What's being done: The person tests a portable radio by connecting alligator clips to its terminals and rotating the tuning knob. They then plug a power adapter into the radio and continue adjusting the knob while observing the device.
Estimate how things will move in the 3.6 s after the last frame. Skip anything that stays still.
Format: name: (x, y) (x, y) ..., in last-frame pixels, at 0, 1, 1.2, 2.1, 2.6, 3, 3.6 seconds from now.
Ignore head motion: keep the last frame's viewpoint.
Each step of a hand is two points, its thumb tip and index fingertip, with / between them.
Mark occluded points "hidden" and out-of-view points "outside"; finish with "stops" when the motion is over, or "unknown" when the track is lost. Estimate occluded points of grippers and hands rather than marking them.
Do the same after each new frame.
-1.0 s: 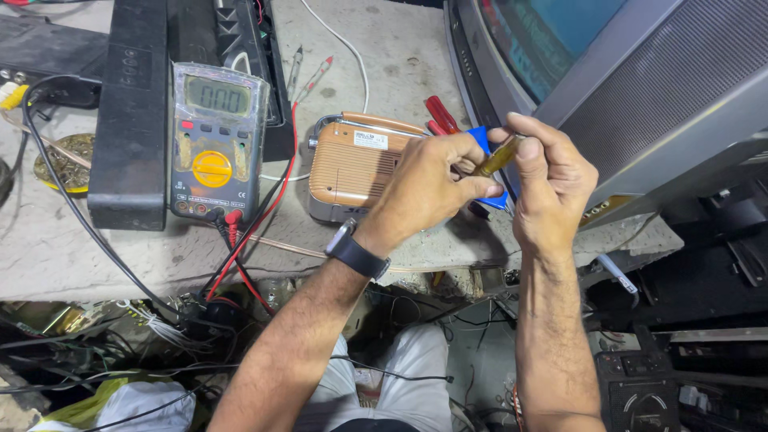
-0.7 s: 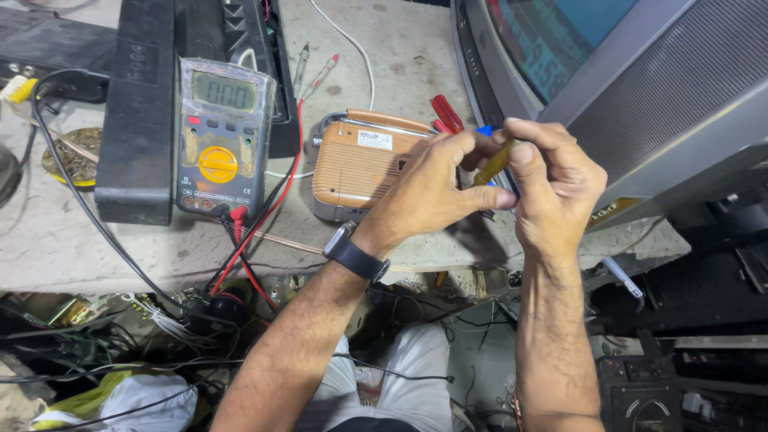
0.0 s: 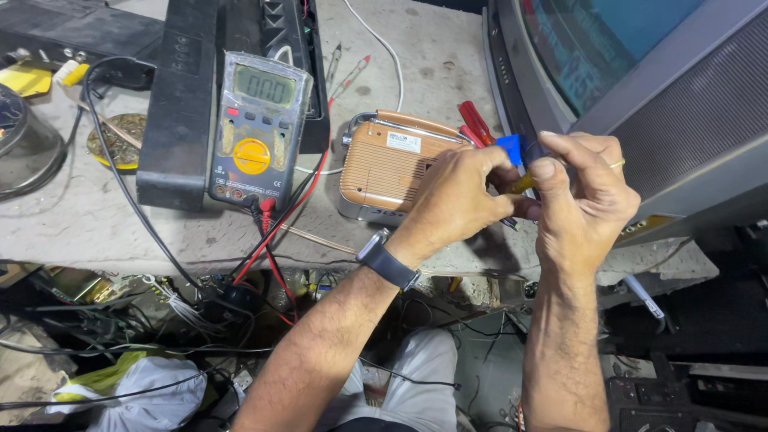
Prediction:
yellow-handled screwdriver: (518, 185) (526, 178) (519, 180) (559, 141) (460, 90) (406, 85) (387, 93)
orange portable radio: (412, 172) (411, 170) (410, 168) (427, 173) (424, 167) (416, 163) (413, 162)
left hand: (532, 203)/(509, 176) (523, 201)/(515, 178) (522, 202)/(516, 163) (425, 121)/(432, 101) (368, 147)/(355, 101) stops
right hand: (534, 155)/(548, 134) (547, 162)/(553, 127) (545, 157)/(559, 127) (575, 128)/(609, 89) (471, 78)/(493, 36) (406, 71)/(417, 35) (389, 75)/(385, 41)

